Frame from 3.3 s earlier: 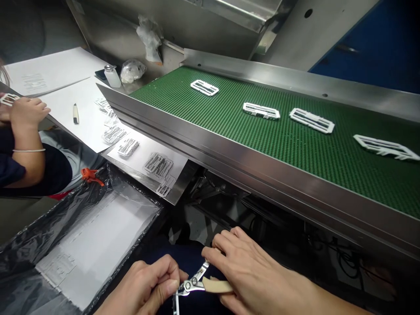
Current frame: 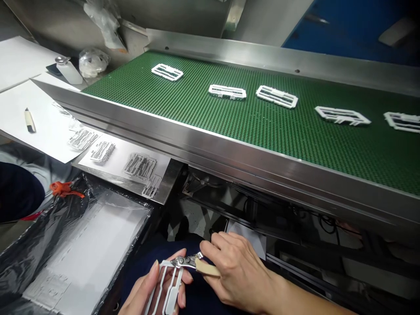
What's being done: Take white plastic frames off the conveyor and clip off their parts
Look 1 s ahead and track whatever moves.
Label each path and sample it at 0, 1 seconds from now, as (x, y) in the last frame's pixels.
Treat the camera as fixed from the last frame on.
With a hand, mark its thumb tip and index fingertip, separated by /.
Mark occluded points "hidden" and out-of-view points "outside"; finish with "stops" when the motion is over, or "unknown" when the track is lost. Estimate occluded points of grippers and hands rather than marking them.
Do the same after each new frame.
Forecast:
beige-handled cutting nippers: (196, 263) (189, 270)
white slotted plastic frame: (165, 290) (168, 258)
left hand: (162, 256)/(181, 251) (155, 246)/(159, 238)
right hand: (206, 265)/(209, 266) (188, 285)/(191, 264)

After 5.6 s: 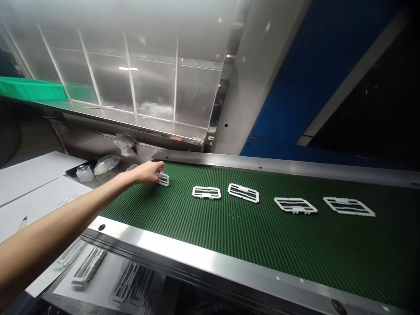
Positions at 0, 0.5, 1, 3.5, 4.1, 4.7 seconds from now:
white slotted plastic frame: (159, 179) outside outside hidden hidden hidden

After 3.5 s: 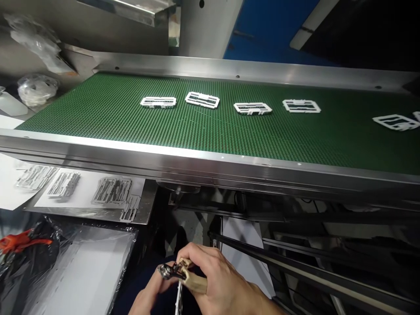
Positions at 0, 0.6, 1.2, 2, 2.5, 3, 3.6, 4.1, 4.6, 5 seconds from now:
beige-handled cutting nippers: (184, 275) (168, 271) (205, 292) (202, 297) (203, 301) (210, 283) (207, 275) (206, 277) (213, 252) (202, 243)
white slotted plastic frame: hidden hidden outside outside outside outside (173, 304) (177, 304) (175, 302) (179, 309)
right hand: (185, 288)/(181, 275) (183, 301)/(174, 286) (225, 302)/(212, 293) (231, 309)/(207, 272) (224, 297)/(209, 269) (231, 285)/(231, 288) (224, 281)/(213, 269) (220, 279)/(216, 274) (209, 260)/(217, 267) (203, 264)/(201, 260)

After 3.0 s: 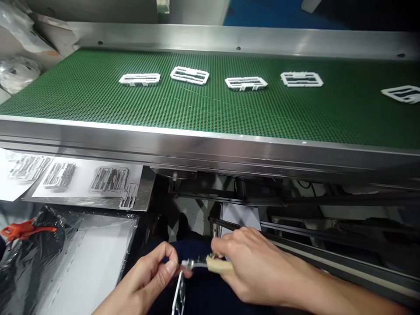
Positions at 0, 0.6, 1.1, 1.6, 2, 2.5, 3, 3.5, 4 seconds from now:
beige-handled cutting nippers: (207, 262) (205, 255) (204, 257) (211, 234) (200, 226) (208, 245) (208, 246) (190, 260) (187, 259)
white slotted plastic frame: (179, 295) (172, 282) (176, 282) (174, 280) (178, 286) (177, 283) (172, 273) (172, 246) (168, 247)
left hand: (181, 263)/(177, 271) (171, 251)/(188, 254) (172, 249)/(191, 262) (171, 243)/(193, 257) (175, 250)/(195, 273) (174, 245)/(198, 263) (165, 237)/(182, 233) (159, 231)/(162, 224) (157, 235)/(157, 227)
right hand: (228, 264)/(228, 266) (221, 261)/(211, 250) (218, 258)/(214, 254) (207, 242)/(214, 248) (201, 245)/(199, 242) (207, 254)/(210, 248) (205, 257)/(209, 253) (188, 270)/(191, 250) (185, 266)/(192, 252)

